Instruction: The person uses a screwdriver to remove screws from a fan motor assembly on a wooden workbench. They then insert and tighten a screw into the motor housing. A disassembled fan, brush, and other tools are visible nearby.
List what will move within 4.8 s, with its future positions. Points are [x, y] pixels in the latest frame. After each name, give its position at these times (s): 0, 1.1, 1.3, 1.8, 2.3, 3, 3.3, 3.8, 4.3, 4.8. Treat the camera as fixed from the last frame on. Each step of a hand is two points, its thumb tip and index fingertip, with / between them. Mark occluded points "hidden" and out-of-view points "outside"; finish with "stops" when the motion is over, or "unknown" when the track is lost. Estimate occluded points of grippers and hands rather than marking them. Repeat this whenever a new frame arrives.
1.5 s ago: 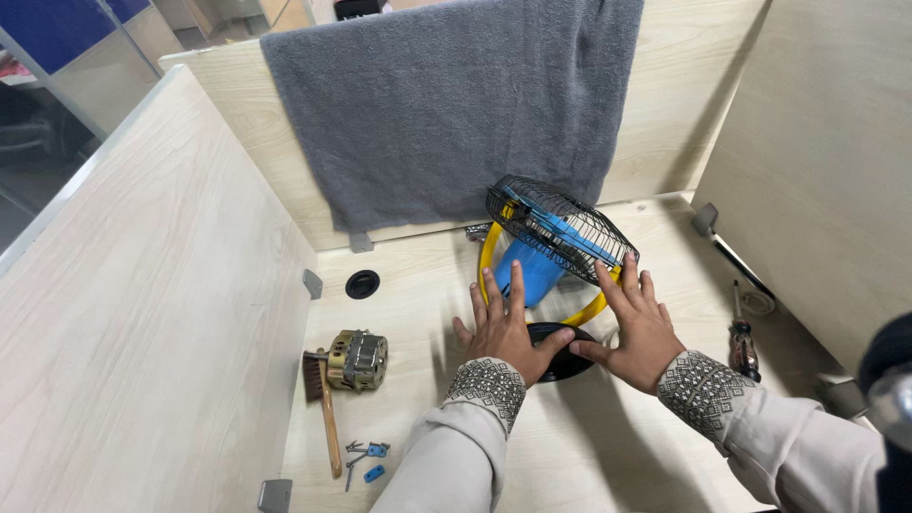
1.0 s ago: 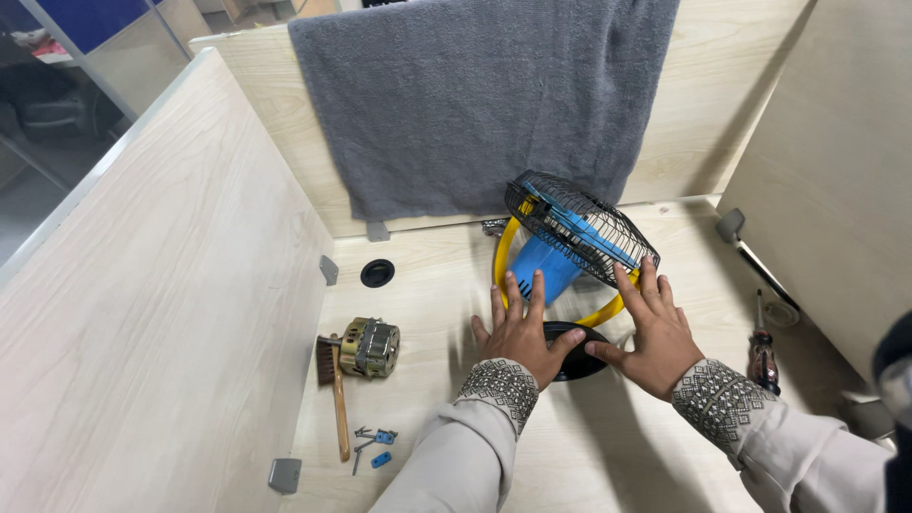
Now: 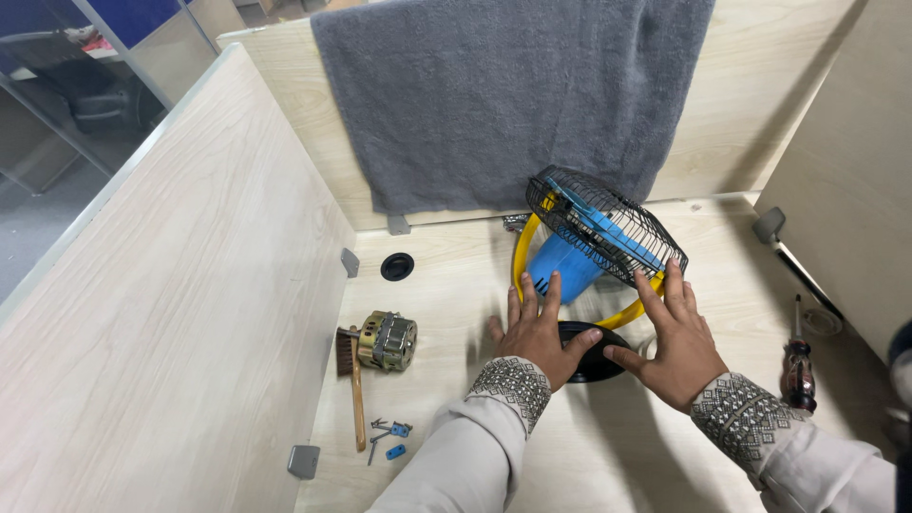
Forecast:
right hand: [605, 354]/[634, 267] [603, 359]/[630, 272] [600, 363]/[627, 274] [602, 367]/[620, 281] stops

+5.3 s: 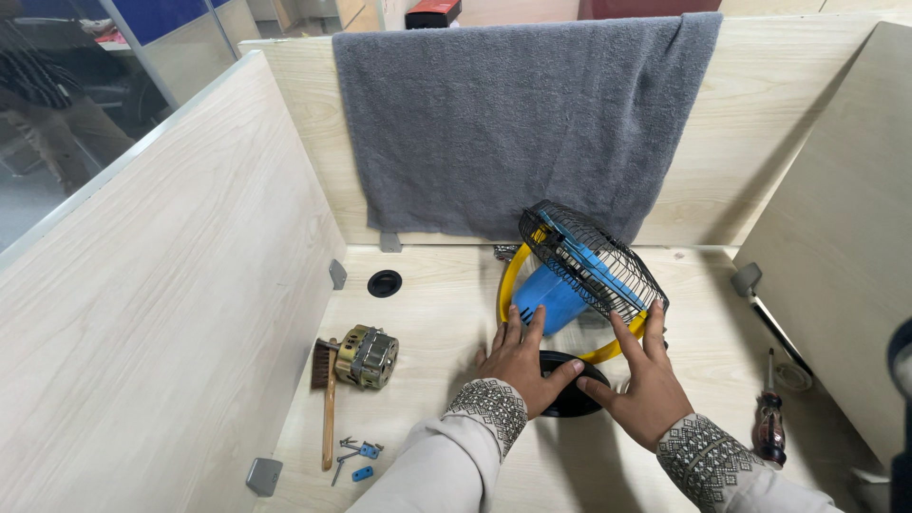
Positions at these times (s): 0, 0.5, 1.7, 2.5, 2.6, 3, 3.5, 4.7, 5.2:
wooden-handled brush: [328, 393] [328, 393] [328, 393] [293, 367] [287, 368] [306, 379] [462, 294] [703, 285] [703, 285]
roll of tape with red core: hidden [626, 403] [626, 403] [626, 403] [626, 403] [626, 403] [626, 403] [662, 396] [645, 293]
left hand: [581, 366]/[535, 304] [564, 344]/[561, 328] [487, 427]/[468, 375] [304, 400]/[286, 393] [293, 403]/[279, 394] [317, 421]/[294, 395] [455, 327]/[461, 319] [549, 416]/[553, 394] [543, 416]/[548, 395]
right hand: [580, 385]/[613, 306] [566, 377]/[567, 337] [546, 467]/[568, 413] [620, 457]/[634, 424] [621, 454]/[633, 421] [623, 452]/[629, 422] [634, 436]/[630, 423] [685, 417]/[691, 408] [674, 384]/[684, 354]

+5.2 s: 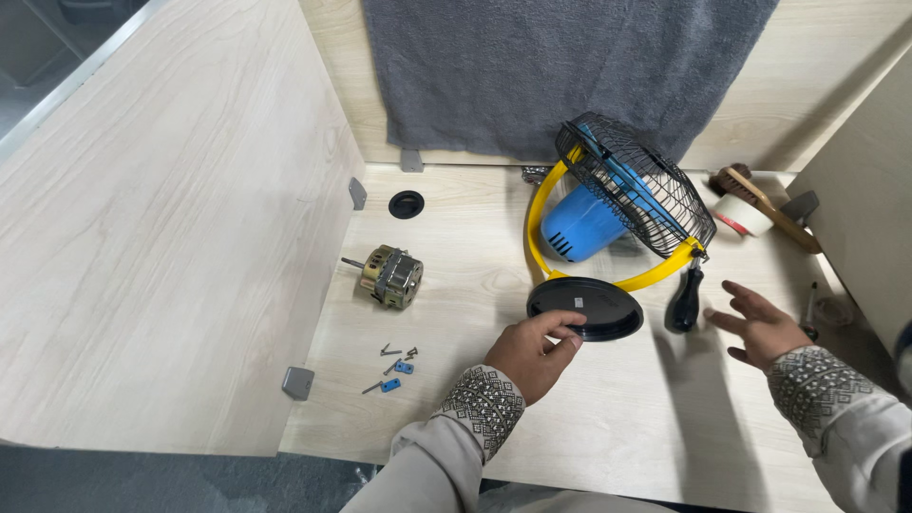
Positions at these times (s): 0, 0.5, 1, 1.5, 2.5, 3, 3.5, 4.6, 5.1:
long black-handled screwdriver: [693, 276] [693, 276] [695, 297] [744, 331] [659, 375] [641, 368] [615, 370] [543, 357] [538, 361]
metal fan motor: [392, 276] [392, 276] [392, 276] [398, 271] [454, 297] [470, 308] [472, 302] [453, 297] [452, 297]
left hand: [578, 341]/[582, 320] [575, 340]/[578, 319] [573, 338]/[576, 318] [418, 293]/[364, 264] [465, 326]/[430, 269] [460, 341]/[465, 271] [491, 324]/[465, 267] [470, 332]/[429, 264] [462, 332]/[432, 269]
right hand: [712, 314]/[725, 284] [668, 340]/[671, 289] [683, 345]/[700, 334] [729, 376]/[724, 359] [653, 376]/[639, 384] [639, 364]/[625, 362] [623, 372]/[609, 372] [574, 388]/[563, 365] [570, 381]/[560, 357]

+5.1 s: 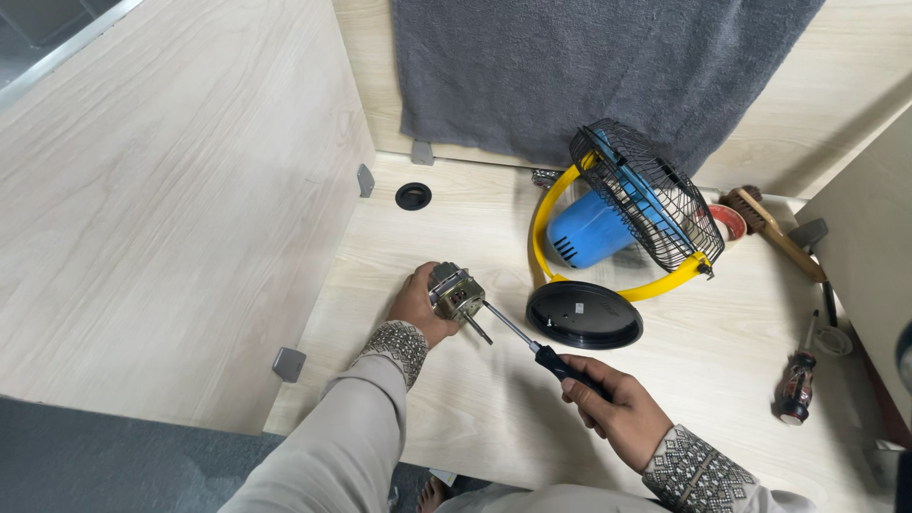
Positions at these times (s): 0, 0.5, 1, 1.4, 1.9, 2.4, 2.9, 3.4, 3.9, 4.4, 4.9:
long black-handled screwdriver: [546, 356] [530, 348] [541, 359] [579, 387] [547, 356] [529, 345] stops
left hand: [461, 328]/[437, 262] [464, 342]/[447, 265] [556, 307]/[562, 260] [614, 314]/[615, 304] [501, 294]/[483, 250] [475, 328]/[453, 275] [472, 333]/[453, 277] stops
right hand: [566, 387]/[558, 362] [551, 382]/[546, 349] [554, 388]/[547, 354] [576, 403]/[569, 382] [572, 395]/[562, 364] [553, 378]/[542, 348] [558, 366]/[544, 349] [561, 353]/[550, 365] [543, 376]/[544, 350] [555, 361]/[544, 372] [545, 369]/[551, 361]

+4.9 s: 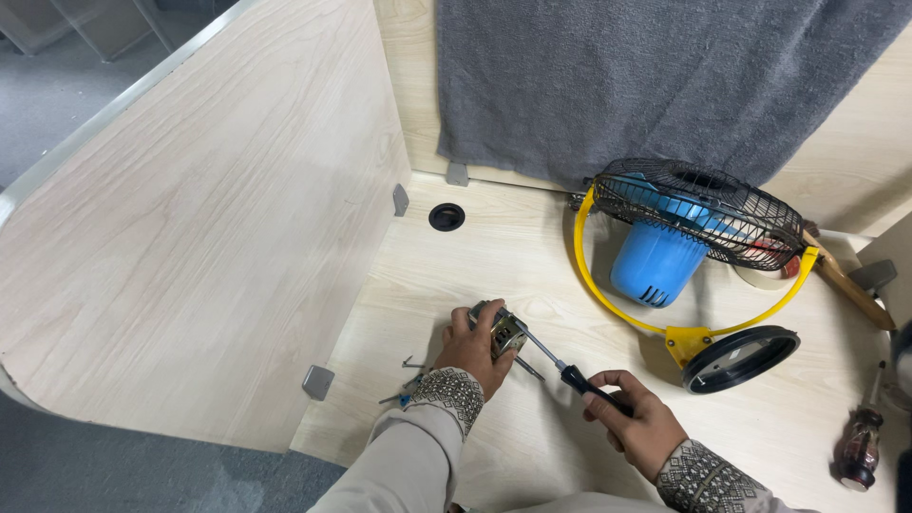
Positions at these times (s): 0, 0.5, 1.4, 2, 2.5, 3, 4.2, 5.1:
long black-handled screwdriver: [571, 375] [578, 366] [586, 363] [575, 363] stops
right hand: [587, 402]/[591, 393] [590, 398]/[595, 383] [616, 380]/[612, 379] [599, 387]/[593, 375] [600, 389]/[596, 363] [602, 386]/[603, 375] [601, 393]/[602, 363] [589, 404]/[590, 358]

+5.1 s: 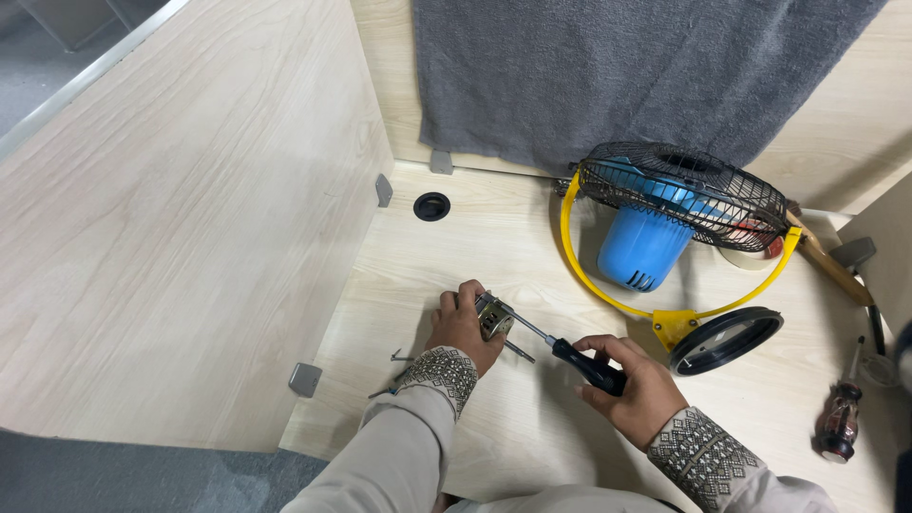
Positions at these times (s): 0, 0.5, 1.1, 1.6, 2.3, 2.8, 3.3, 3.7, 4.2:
right hand: [576, 389]/[576, 344] [575, 380]/[580, 340] [587, 383]/[586, 360] [583, 385]/[581, 356] [587, 375]/[590, 354] [583, 380]/[577, 352] [574, 377]/[575, 357] [584, 384]/[579, 359] [579, 383]/[581, 351]

